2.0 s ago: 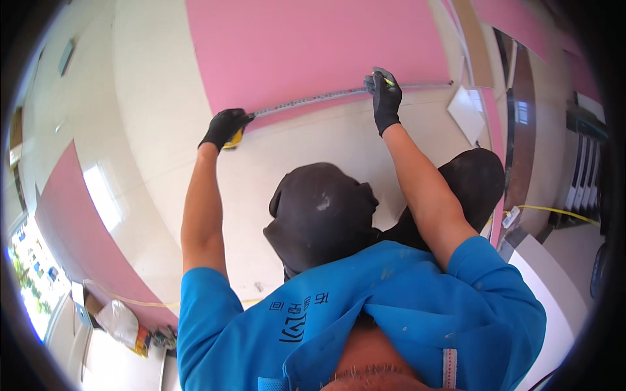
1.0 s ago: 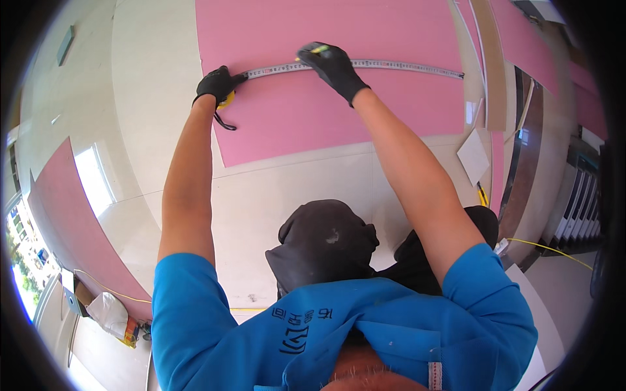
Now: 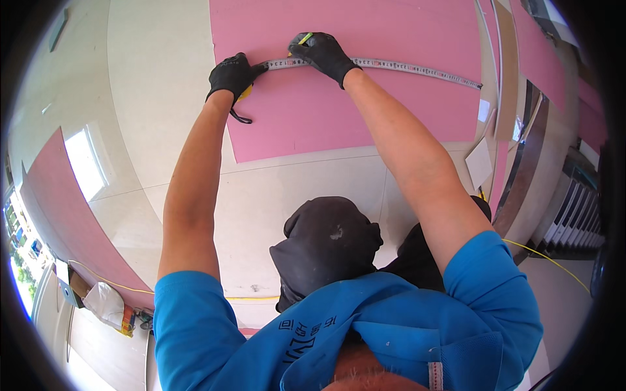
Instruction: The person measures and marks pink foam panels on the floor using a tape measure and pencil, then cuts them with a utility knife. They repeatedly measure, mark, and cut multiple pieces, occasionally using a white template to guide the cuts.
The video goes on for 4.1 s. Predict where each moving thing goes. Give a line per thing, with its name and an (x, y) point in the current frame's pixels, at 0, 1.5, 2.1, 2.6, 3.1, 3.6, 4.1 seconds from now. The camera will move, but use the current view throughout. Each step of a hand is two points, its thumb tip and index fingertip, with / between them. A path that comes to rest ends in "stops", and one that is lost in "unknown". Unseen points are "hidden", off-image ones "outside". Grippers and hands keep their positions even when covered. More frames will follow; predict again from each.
yellow tape measure: (245, 90) (245, 90) (244, 90) (243, 89) (240, 120) (243, 161) (257, 158)
yellow-green pencil: (302, 41) (300, 43) (299, 43) (352, 78) (381, 145) (385, 147) (395, 147)
left hand: (266, 65)/(243, 68) (267, 66)/(244, 69) (266, 66)/(245, 69) (266, 65)/(244, 69) (263, 98)/(252, 102) (267, 140)/(254, 150) (284, 140)/(264, 147)
right hand: (292, 48)/(294, 51) (288, 48)/(287, 52) (288, 47)/(288, 52) (342, 78)/(337, 76) (372, 147)/(369, 144) (375, 149)/(373, 148) (386, 148)/(381, 145)

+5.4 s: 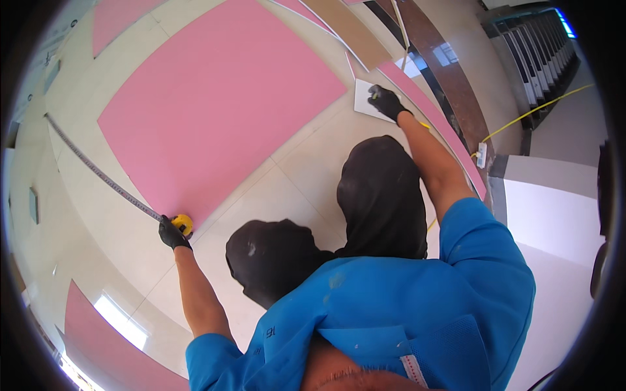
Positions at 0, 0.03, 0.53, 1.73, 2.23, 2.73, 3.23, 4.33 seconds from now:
yellow tape measure: (182, 225) (182, 228) (191, 242) (187, 166) (187, 139) (208, 90) (250, 50) (257, 55)
yellow-green pencil: (374, 94) (367, 90) (341, 75) (359, 133) (378, 142) (383, 150) (390, 142) (324, 68)
large rectangular pink foam panel: (217, 103) (217, 103) (216, 104) (256, 85) stops
left hand: (163, 213)/(174, 216) (163, 215)/(174, 217) (172, 230)/(180, 233) (195, 139)/(198, 148) (210, 120)/(206, 133) (238, 82)/(229, 90) (274, 53)/(261, 52) (282, 56)/(266, 53)
right hand: (373, 100)/(375, 92) (365, 97)/(368, 87) (329, 91)/(337, 72) (347, 143)/(351, 133) (367, 150)/(370, 142) (372, 156)/(378, 146) (377, 148)/(382, 138) (318, 63)/(315, 65)

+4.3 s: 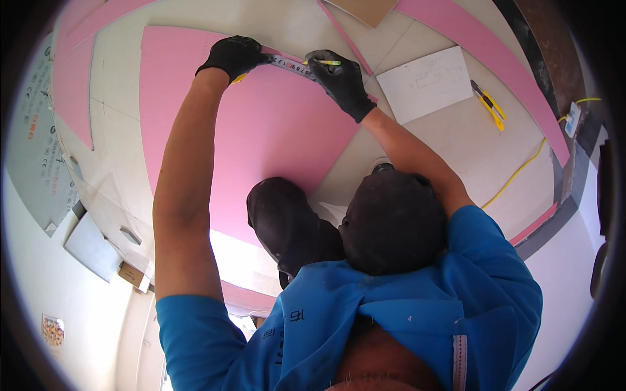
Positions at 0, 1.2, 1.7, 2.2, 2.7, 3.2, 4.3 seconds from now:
yellow tape measure: (240, 75) (239, 76) (238, 76) (237, 78) (219, 209) (238, 230) (251, 227)
yellow-green pencil: (324, 63) (323, 63) (345, 70) (319, 122) (318, 120) (360, 115) hidden
large rectangular pink foam panel: (249, 127) (249, 127) (249, 127) (249, 127) (249, 127) (245, 149) (235, 151)
left hand: (268, 59)/(249, 61) (267, 60)/(248, 62) (270, 59)/(249, 62) (266, 68)/(251, 66) (207, 187)/(216, 193) (223, 217)/(231, 219) (234, 217)/(241, 218)
right hand: (312, 62)/(311, 61) (312, 64)/(309, 62) (332, 72)/(327, 65) (330, 131)/(315, 126) (330, 131)/(317, 126) (349, 132)/(346, 122) (317, 161)/(330, 153)

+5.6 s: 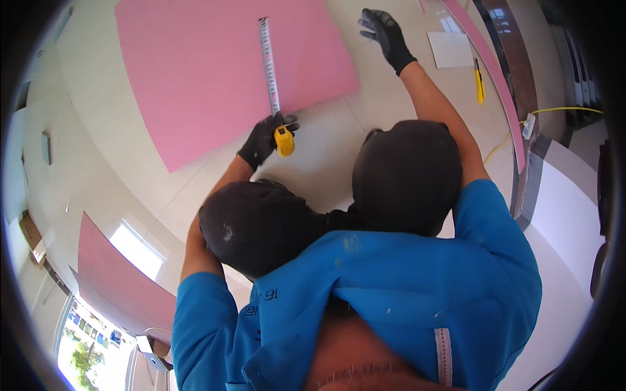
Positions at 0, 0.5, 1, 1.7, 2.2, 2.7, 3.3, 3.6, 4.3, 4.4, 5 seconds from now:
yellow tape measure: (284, 140) (265, 130) (253, 142) (284, 122) (249, 134) (234, 128) (223, 112) (224, 115) stops
yellow-green pencil: hidden (389, 66) (377, 60) (372, 67) hidden hidden (366, 30) (338, 22) (365, 44) (367, 36) (297, 43)
large rectangular pink foam panel: (233, 57) (240, 55) (245, 62) (240, 55) stops
left hand: (277, 117)/(287, 123) (290, 110)/(281, 123) (273, 122)/(263, 137) (311, 99)/(299, 115) (270, 112)/(260, 125) (248, 106)/(240, 116) (238, 89)/(228, 98) (239, 91)/(229, 101) (239, 95)/(233, 100) (238, 95)/(234, 98) (232, 100)/(237, 97)
right hand: (366, 17)/(362, 14) (372, 64)/(381, 62) (364, 77)/(367, 71) (366, 72)/(363, 74) (369, 65)/(373, 68) (364, 61)/(371, 65) (351, 42)/(358, 42) (324, 35)/(332, 23) (355, 44)/(361, 42) (354, 35)/(358, 32) (289, 49)/(292, 52)

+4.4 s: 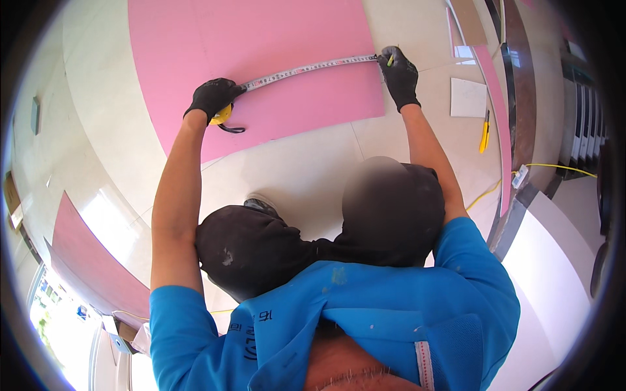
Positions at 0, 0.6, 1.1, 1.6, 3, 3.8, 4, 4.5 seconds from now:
yellow tape measure: (222, 113) (220, 116) (219, 115) (220, 115) (165, 163) (154, 171) (153, 177) (167, 148)
yellow-green pencil: (391, 60) (316, 49) (315, 49) (315, 49) (367, 105) (352, 119) (347, 147) (361, 94)
large rectangular pink foam panel: (252, 54) (252, 54) (252, 54) (252, 54) (245, 46) (244, 40) (260, 44) (252, 21)
left hand: (237, 93)/(233, 95) (230, 97)/(236, 95) (231, 95)/(234, 94) (233, 94)/(235, 94) (146, 147)/(157, 151) (143, 155)/(151, 154) (137, 158)/(146, 161) (142, 139)/(155, 138)
right hand: (378, 55)/(383, 52) (307, 55)/(308, 58) (305, 56)/(308, 60) (306, 54)/(308, 58) (355, 107)/(367, 97) (345, 127)/(355, 115) (340, 149)/(348, 134) (347, 109)/(352, 88)

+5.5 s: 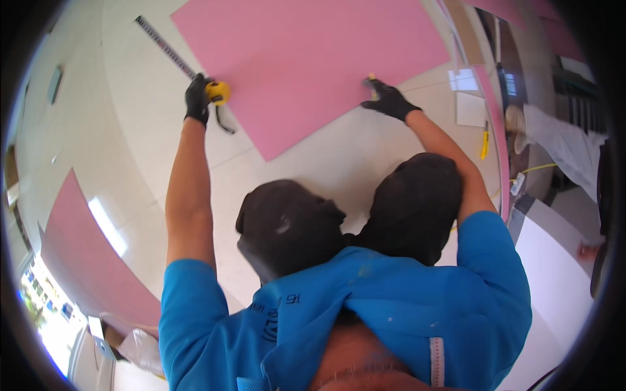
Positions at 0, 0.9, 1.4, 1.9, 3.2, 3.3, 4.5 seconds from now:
yellow tape measure: (218, 93) (219, 126) (239, 133) (234, 135) (222, 174) (225, 169) (212, 174)
yellow-green pencil: (373, 86) hidden hidden hidden (419, 33) (421, 34) hidden
large rectangular pink foam panel: (305, 47) (275, 14) outside (324, 14) (296, 31) (301, 31) (290, 47)
left hand: (197, 76)/(208, 79) (198, 110)/(211, 114) (213, 118)/(227, 118) (209, 121)/(224, 122) (213, 144)/(221, 154) (219, 139)/(226, 152) (216, 153)/(218, 165)
right hand: (363, 105)/(366, 82) (535, 25)/outside unknown

